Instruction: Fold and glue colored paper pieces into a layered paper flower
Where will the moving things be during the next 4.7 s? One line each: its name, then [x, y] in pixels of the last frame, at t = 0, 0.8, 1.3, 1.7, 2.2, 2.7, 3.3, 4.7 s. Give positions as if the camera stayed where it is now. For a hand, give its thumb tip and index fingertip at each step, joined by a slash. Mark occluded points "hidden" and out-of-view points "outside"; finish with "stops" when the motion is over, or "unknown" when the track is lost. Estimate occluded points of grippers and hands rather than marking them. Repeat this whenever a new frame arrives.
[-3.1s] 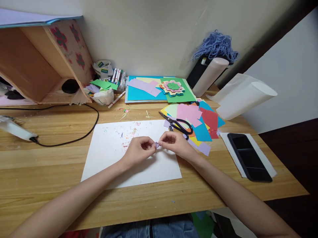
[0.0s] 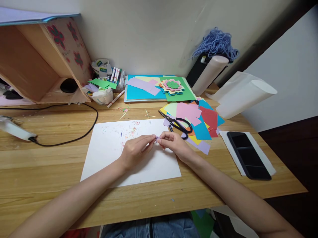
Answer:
small folded lilac paper piece: [157, 139] [156, 140] [156, 140] [157, 140] [157, 141] [158, 141] [158, 143] [156, 148]
left hand: [151, 144]/[157, 139] [154, 140]/[154, 139] [156, 139]/[156, 141] [156, 140]/[156, 141] [156, 140]/[156, 142] [159, 142]/[157, 144] [158, 143]/[154, 136] [155, 150]/[151, 139]

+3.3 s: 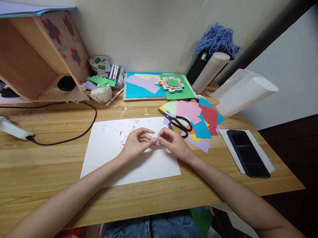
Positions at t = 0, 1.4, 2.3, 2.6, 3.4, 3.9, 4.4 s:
small folded lilac paper piece: [158, 141] [155, 147] [134, 134] [89, 142] [3, 168] [12, 167] [20, 164]
white hot glue gun: [7, 126] [7, 126] [7, 126] [7, 126] [12, 131] [47, 125] [55, 139]
left hand: [158, 141]/[154, 134] [155, 149]/[151, 138] [132, 136]/[134, 132] [86, 140]/[92, 136] outside/[3, 167] [6, 165]/[13, 165] [15, 163]/[21, 164]
right hand: [158, 138]/[159, 141] [155, 145]/[157, 146] [137, 134]/[138, 139] [89, 143]/[97, 146] [11, 144]/[18, 135] [40, 136]/[54, 141] [50, 151]/[63, 157]

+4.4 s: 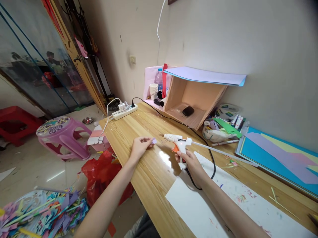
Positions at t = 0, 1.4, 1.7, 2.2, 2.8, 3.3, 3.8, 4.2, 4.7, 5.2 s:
white hot glue gun: [179, 143] [175, 146] [175, 146] [175, 146] [186, 140] stops
right hand: [178, 151]/[177, 159] [173, 154]/[175, 165] [173, 154]/[175, 165] [174, 153]/[175, 165] [181, 147]/[180, 153] stops

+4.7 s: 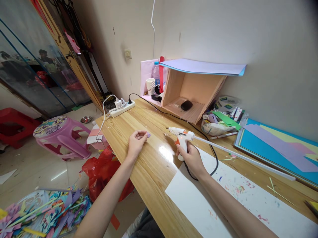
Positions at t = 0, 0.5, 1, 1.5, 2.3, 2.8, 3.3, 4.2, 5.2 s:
small folded lilac paper piece: [148, 135] [148, 135] [162, 141] [167, 146] [167, 147] [168, 146] [169, 148] [154, 138] [155, 138]
white hot glue gun: [182, 136] [182, 136] [182, 135] [182, 135] [181, 135] [182, 135] [183, 136] [173, 142] [172, 142]
left hand: [149, 134]/[146, 133] [149, 134]/[146, 133] [162, 142]/[157, 137] [167, 146]/[163, 140] [168, 148]/[166, 142] [168, 148]/[165, 142] [170, 148]/[167, 147] [154, 136]/[153, 137] [155, 136]/[154, 138]
right hand: [178, 144]/[178, 151] [178, 144]/[178, 150] [171, 145]/[174, 142] [169, 147]/[173, 144] [169, 147]/[173, 144] [170, 147]/[172, 144] [171, 146]/[173, 144] [170, 149]/[168, 158] [170, 149]/[171, 165]

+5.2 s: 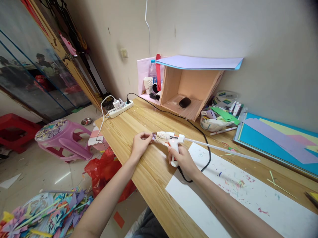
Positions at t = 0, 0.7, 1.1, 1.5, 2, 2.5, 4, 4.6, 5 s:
small folded lilac paper piece: [154, 137] [154, 137] [154, 137] [154, 137] [154, 137] [154, 138] [151, 134] [156, 140] [196, 149]
white hot glue gun: [171, 140] [171, 140] [171, 140] [171, 140] [172, 140] [171, 140] [175, 137] [162, 122] [163, 120]
left hand: [154, 135]/[153, 137] [154, 135]/[153, 137] [154, 135]/[153, 137] [154, 135]/[153, 137] [154, 135]/[153, 137] [154, 135]/[153, 137] [150, 133]/[150, 132] [157, 138]/[156, 137] [199, 148]/[196, 148]
right hand: [169, 147]/[170, 163] [169, 147]/[170, 163] [169, 147]/[171, 163] [168, 146]/[171, 163] [169, 146]/[171, 162] [169, 146]/[171, 162] [171, 141]/[170, 146] [162, 130]/[164, 128] [211, 157]/[206, 156]

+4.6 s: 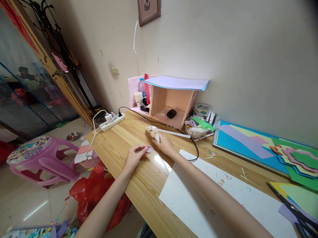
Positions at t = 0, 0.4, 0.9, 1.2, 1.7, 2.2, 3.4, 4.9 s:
small folded lilac paper piece: [149, 150] [183, 155] [212, 168] [213, 171] [215, 173] stops
left hand: [149, 148]/[149, 148] [185, 154]/[183, 154] [214, 167]/[210, 166] [214, 169]/[210, 168] [217, 171]/[213, 170] [218, 168]/[213, 171] [217, 169]/[213, 172] [219, 172]/[216, 175]
right hand: [154, 141]/[155, 139] [195, 161]/[192, 161] [221, 171]/[218, 172] [219, 172]/[218, 173] [220, 172]/[219, 175] [220, 172]/[219, 175] [222, 172]/[221, 175] [222, 177]/[216, 172]

